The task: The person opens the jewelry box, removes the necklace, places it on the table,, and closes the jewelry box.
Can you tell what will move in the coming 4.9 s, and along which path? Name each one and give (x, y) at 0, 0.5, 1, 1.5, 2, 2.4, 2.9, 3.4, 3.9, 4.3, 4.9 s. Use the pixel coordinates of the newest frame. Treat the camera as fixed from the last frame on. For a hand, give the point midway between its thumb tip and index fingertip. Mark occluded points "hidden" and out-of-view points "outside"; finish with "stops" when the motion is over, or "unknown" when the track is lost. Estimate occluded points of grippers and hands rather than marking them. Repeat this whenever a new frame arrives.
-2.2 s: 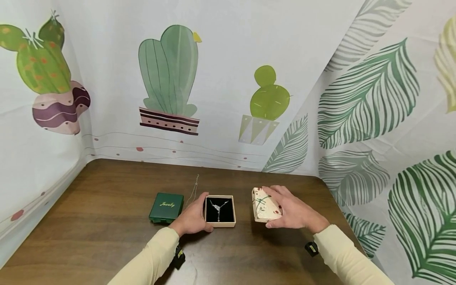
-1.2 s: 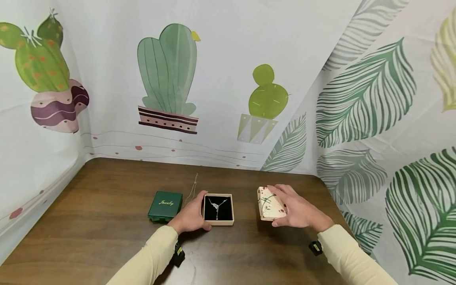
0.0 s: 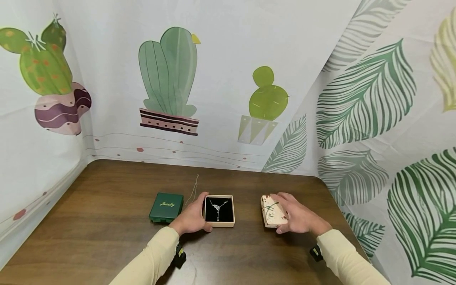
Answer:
right hand: (276, 214) (274, 217) (274, 218) (274, 219) (274, 219) (275, 219) (275, 213) (271, 208) (264, 206) (254, 205) (240, 202)

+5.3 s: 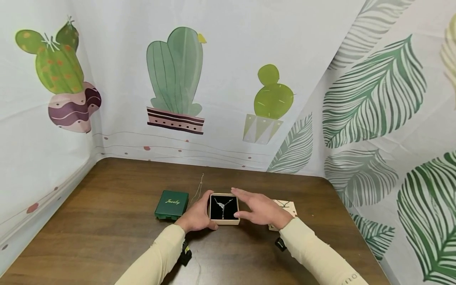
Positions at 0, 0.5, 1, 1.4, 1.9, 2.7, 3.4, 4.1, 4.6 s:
silver pendant necklace: (222, 206) (222, 206) (220, 204) (220, 205) (220, 204) (223, 200) (226, 195) stops
right hand: (234, 203) (223, 209) (220, 211) (220, 210) (222, 208) (223, 199) (225, 192) stops

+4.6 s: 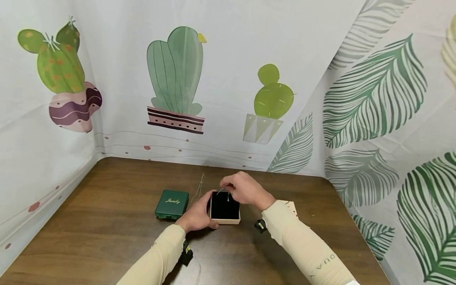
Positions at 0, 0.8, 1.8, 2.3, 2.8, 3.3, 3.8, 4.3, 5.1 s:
silver pendant necklace: (227, 192) (227, 192) (226, 205) (226, 205) (227, 197) (229, 191) stops
black velvet insert pad: (224, 207) (224, 207) (225, 207) (227, 207) (229, 200) (230, 194) stops
left hand: (220, 209) (218, 210) (221, 212) (221, 211) (220, 210) (219, 210) (216, 193) (219, 193) (223, 195)
right hand: (225, 189) (226, 189) (234, 198) (234, 201) (237, 192) (238, 187) (239, 185) (238, 184) (233, 189)

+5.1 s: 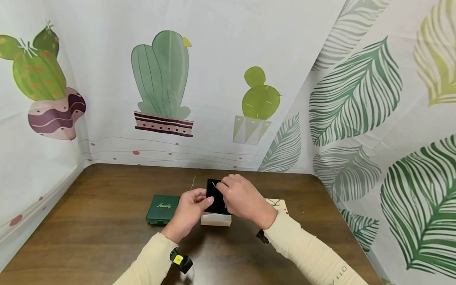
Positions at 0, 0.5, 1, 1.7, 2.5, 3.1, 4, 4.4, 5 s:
silver pendant necklace: (220, 190) (221, 190) (224, 187) (225, 180) (228, 178) (235, 178) (238, 177) (241, 179) (243, 178)
black velvet insert pad: (219, 197) (220, 198) (223, 201) (223, 205) (223, 213) (225, 223) (214, 219) (208, 214) (209, 212)
left hand: (214, 197) (215, 197) (217, 199) (215, 201) (218, 212) (219, 224) (208, 221) (201, 213) (199, 210)
right hand: (224, 190) (222, 190) (222, 185) (223, 180) (226, 172) (232, 166) (239, 163) (241, 163) (243, 165)

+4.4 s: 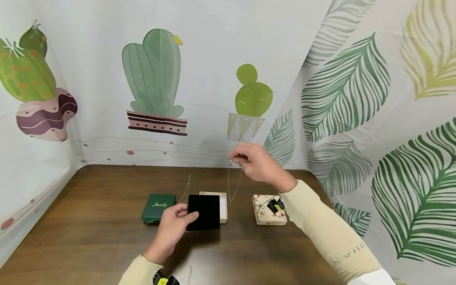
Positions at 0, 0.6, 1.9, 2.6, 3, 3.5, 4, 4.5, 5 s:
silver pendant necklace: (235, 176) (237, 175) (240, 178) (246, 179) (246, 177) (238, 161) (232, 186) (235, 194) (236, 197)
right hand: (235, 160) (237, 162) (241, 167) (246, 170) (246, 170) (246, 150) (238, 193) (237, 217) (239, 223)

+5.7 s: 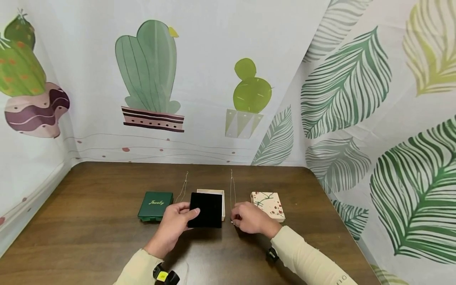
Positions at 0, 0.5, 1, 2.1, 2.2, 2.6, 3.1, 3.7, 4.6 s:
silver pendant necklace: (233, 202) (233, 183) stops
black velvet insert pad: (206, 210) (206, 209) (209, 209) (214, 210) (214, 210) (220, 209) (224, 208) (225, 210) (221, 206)
left hand: (197, 207) (197, 206) (200, 207) (203, 208) (203, 207) (198, 205) (200, 203) (205, 202) (204, 203)
right hand: (236, 223) (234, 210) (223, 204) (219, 212) (220, 211) (225, 210) (230, 209) (230, 211) (226, 207)

